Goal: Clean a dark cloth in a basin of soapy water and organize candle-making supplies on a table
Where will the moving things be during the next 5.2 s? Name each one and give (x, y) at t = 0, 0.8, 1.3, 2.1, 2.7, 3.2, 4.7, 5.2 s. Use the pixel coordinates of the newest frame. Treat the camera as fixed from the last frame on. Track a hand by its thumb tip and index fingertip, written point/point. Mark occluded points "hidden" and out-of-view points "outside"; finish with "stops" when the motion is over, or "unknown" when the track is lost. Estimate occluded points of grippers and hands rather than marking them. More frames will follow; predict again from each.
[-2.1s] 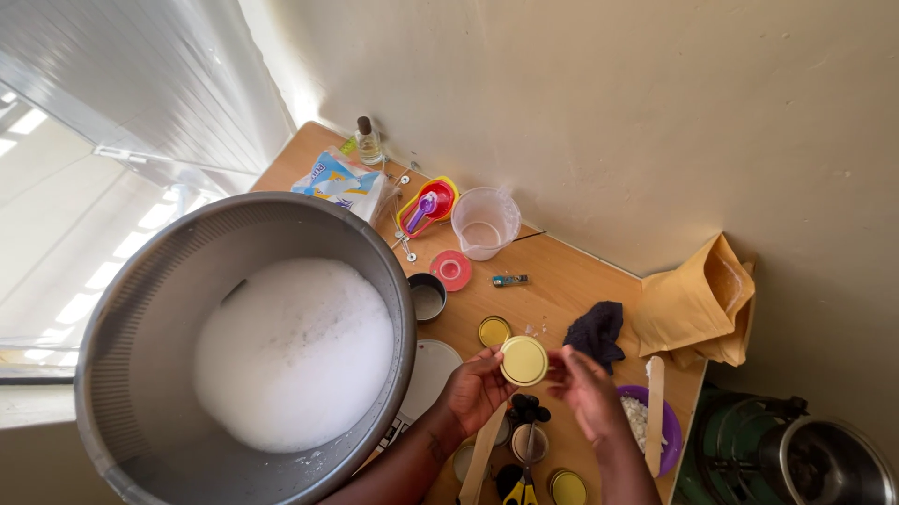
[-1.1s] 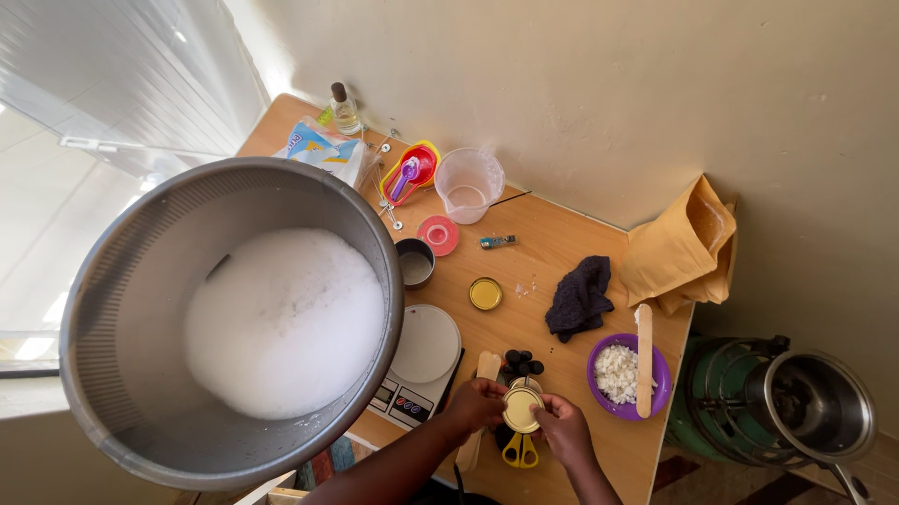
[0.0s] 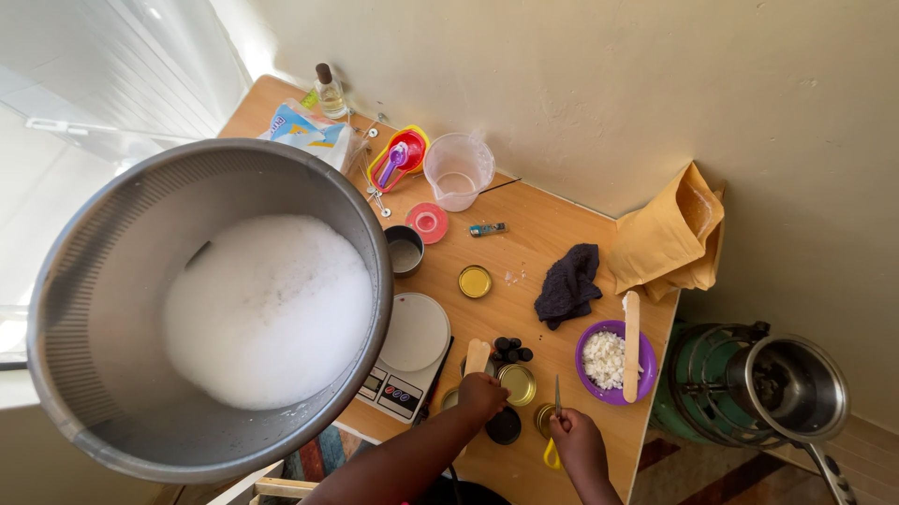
gold metal lid: (475, 282) (475, 282) (465, 286) (460, 314) (477, 300) (493, 288) (506, 289) (495, 302)
dark cloth: (569, 285) (569, 285) (569, 285) (572, 269) (488, 276) (520, 254) (556, 292) (554, 292)
left hand: (512, 390)/(499, 386) (480, 367)/(476, 367) (452, 329)/(449, 335) (452, 301)/(456, 299) (483, 286)/(477, 286) (485, 297)/(487, 293) (491, 299)/(491, 298) (481, 326)/(492, 324)
right hand: (552, 417)/(553, 427) (525, 334)/(534, 319) (457, 302)/(466, 266) (557, 296)/(570, 291) (496, 314)/(515, 265) (527, 251)/(535, 237) (562, 286)/(575, 278) (509, 305)/(500, 298)

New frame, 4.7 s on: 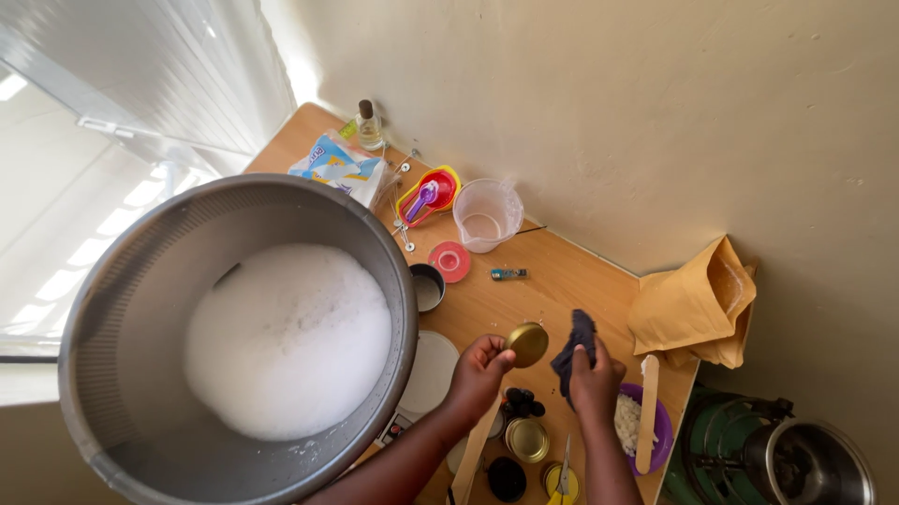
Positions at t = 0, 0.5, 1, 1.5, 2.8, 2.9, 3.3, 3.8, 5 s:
gold metal lid: (527, 344) (514, 355) (543, 432) (529, 439) stops
teal lighter: (508, 274) (508, 274) (508, 274) (508, 274) (499, 301) (498, 308) (488, 378) (531, 421) (532, 421)
left hand: (511, 354)/(511, 352) (499, 380)/(510, 379) (486, 397)/(480, 386) (476, 413)/(476, 414) (449, 397)/(451, 395) (448, 399)/(458, 394) (491, 393)/(486, 386) (515, 447)/(530, 434) (499, 343)/(503, 339)
right hand: (583, 347)/(597, 337) (529, 362)/(520, 352) (557, 427)/(551, 414) (553, 418)/(567, 443) (507, 317)/(511, 312) (501, 318)/(509, 318) (492, 408)/(493, 395) (529, 445)/(535, 437) (538, 361)/(538, 357)

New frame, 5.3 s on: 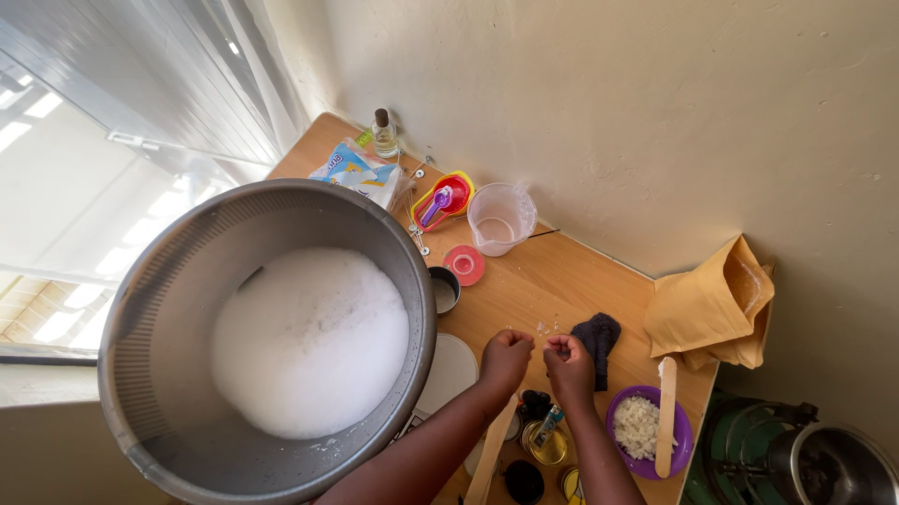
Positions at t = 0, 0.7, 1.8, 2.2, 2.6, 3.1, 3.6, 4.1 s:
dark cloth: (597, 342) (587, 344) (590, 324) stops
thin black stick: (545, 233) (545, 233) (534, 256) (539, 269) (536, 274) (530, 272) (579, 308) (602, 404)
left hand: (528, 344)/(533, 342) (521, 289)/(510, 277) (488, 252)/(477, 259) (491, 245)/(483, 252) (491, 245)/(484, 253) (490, 244)/(483, 256) (485, 242)/(471, 261) (487, 241)/(468, 261)
right hand: (547, 349)/(548, 344) (580, 358)/(615, 346) (543, 269)/(548, 273) (552, 291)/(558, 293) (545, 306)/(549, 308) (536, 299)/(541, 303) (569, 342)/(576, 339) (598, 414)/(598, 409)

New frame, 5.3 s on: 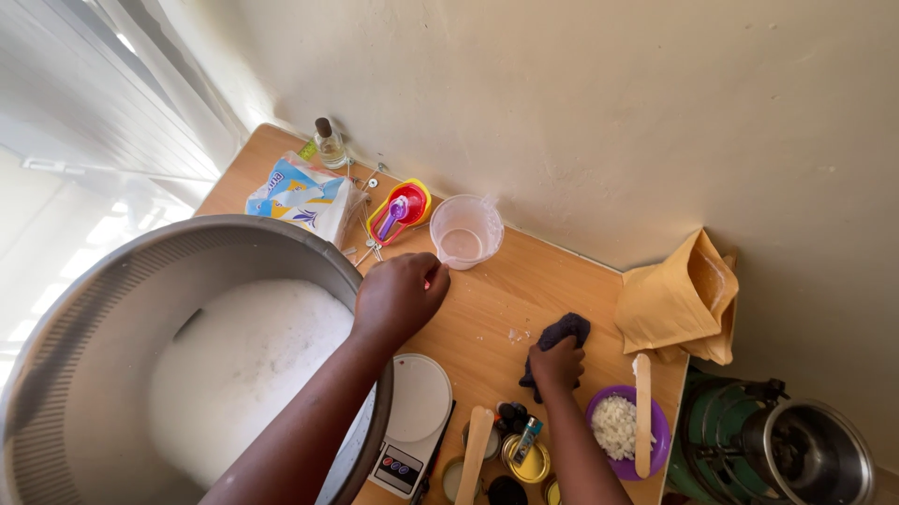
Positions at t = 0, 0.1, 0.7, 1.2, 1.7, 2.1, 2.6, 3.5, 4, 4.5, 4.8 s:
dark cloth: (559, 341) (550, 334) (478, 300) (551, 360) (484, 334) (461, 305) (568, 329) (498, 271) (472, 318) (472, 349) (472, 349)
labeled brown soy wax pouch: (674, 295) (674, 295) (674, 295) (674, 295) (674, 295) (674, 295) (674, 295) (674, 295) (674, 295) (586, 315) (601, 301)
right hand: (534, 347)/(570, 342) (522, 345)/(560, 332) (482, 303)/(489, 292) (534, 373)/(558, 367) (471, 353)/(507, 346) (458, 304)/(490, 312) (576, 331)/(612, 330) (494, 295)/(497, 258) (456, 334)/(464, 308) (518, 342)/(517, 334) (556, 345)/(549, 314)

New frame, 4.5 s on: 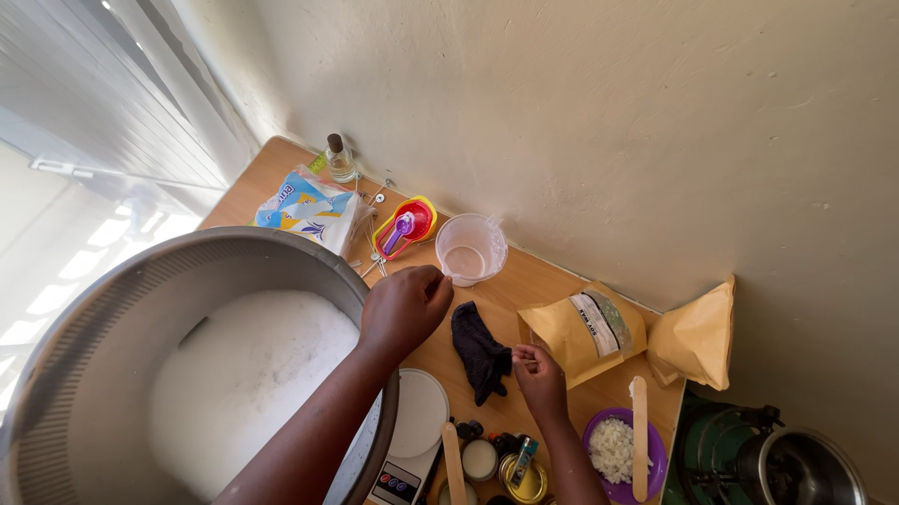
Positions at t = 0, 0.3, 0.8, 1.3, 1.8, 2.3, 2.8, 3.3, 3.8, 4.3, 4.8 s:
dark cloth: (480, 351) (480, 351) (480, 351) (480, 351) (480, 351) (480, 351) (480, 351) (480, 351) (480, 351) (466, 335) (545, 361)
labeled brown soy wax pouch: (583, 334) (598, 322) (607, 293) (638, 299) (651, 317) (647, 314) (641, 315) (659, 331) (554, 347) (470, 250) (460, 236)
left hand: (447, 281)/(427, 303) (443, 279)/(424, 305) (447, 282)/(437, 297) (444, 280)/(425, 304) (443, 280)/(422, 303) (443, 280)/(423, 304) (443, 278)/(423, 303) (441, 280)/(420, 305) (537, 355)/(547, 290) (441, 277)/(427, 252) (432, 266)/(419, 254)
right hand: (516, 359)/(515, 350) (553, 362)/(547, 332) (647, 301)/(643, 296) (695, 300)/(689, 296) (698, 282)/(716, 317) (675, 295)/(690, 295) (687, 309)/(691, 307) (728, 332)/(732, 334) (578, 352)/(580, 345) (453, 354)/(477, 316) (550, 362)/(560, 348)

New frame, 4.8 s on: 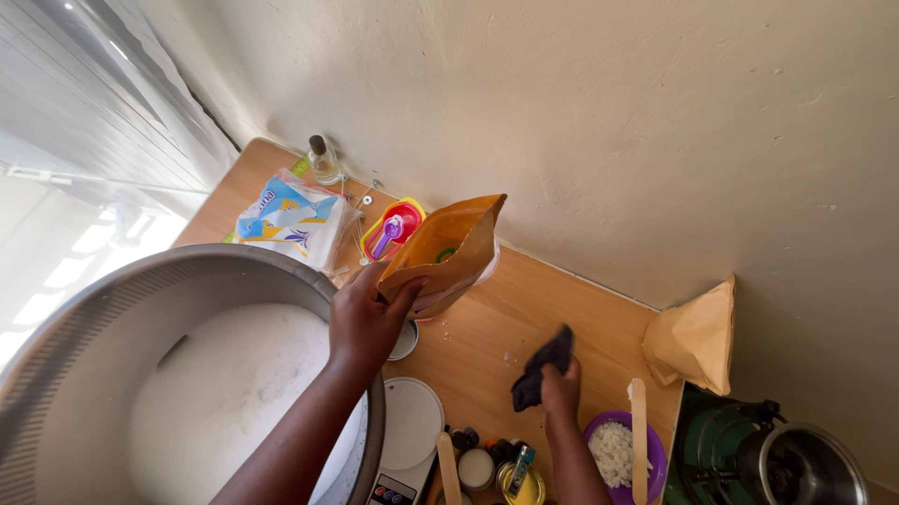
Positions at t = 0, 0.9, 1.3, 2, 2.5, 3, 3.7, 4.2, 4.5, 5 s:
dark cloth: (542, 366) (548, 305) (510, 337) (516, 327) (495, 348) (516, 370) (424, 383) stops
labeled brown soy wax pouch: (444, 258) (440, 258) (439, 260) (435, 261) (434, 265) (434, 261) (441, 271) (459, 317) (556, 292) (582, 314)
left hand: (419, 281)/(405, 268) (418, 275)/(401, 278) (421, 277)/(396, 279) (419, 271)/(395, 279) (418, 273)/(385, 281) (420, 273)/(391, 278) (423, 285)/(398, 276) (437, 315)/(423, 272) (436, 312)/(420, 279) (429, 303)/(421, 294)
right hand: (547, 367)/(558, 351) (532, 304)/(553, 290) (509, 335)/(512, 316) (504, 340)/(516, 305) (490, 349)/(492, 319) (509, 376)/(529, 354) (471, 342)/(474, 325) (474, 353)/(484, 321) (568, 329)/(575, 317) (618, 332)/(654, 313)

